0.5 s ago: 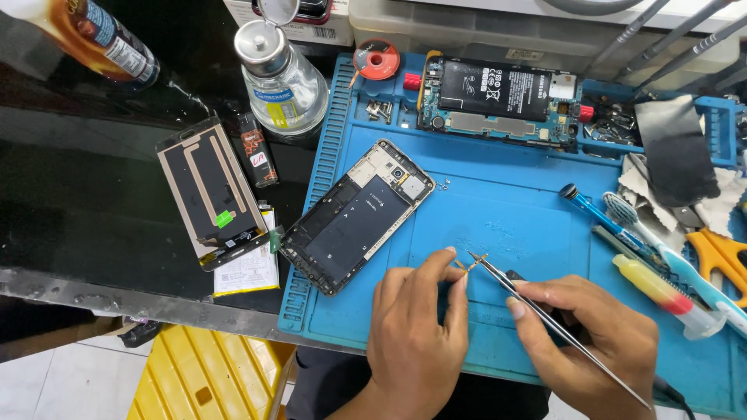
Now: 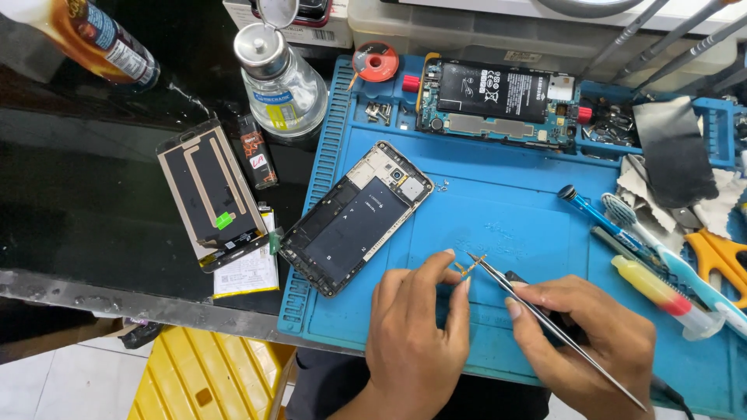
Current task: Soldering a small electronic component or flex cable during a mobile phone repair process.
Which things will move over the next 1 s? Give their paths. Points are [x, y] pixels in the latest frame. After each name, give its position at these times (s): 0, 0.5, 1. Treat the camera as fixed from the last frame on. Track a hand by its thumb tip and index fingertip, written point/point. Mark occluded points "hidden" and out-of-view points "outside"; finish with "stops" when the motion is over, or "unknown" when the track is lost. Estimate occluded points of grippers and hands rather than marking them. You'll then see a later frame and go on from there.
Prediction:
left hand: [462, 281]/[451, 256] [430, 292]/[398, 255] unknown

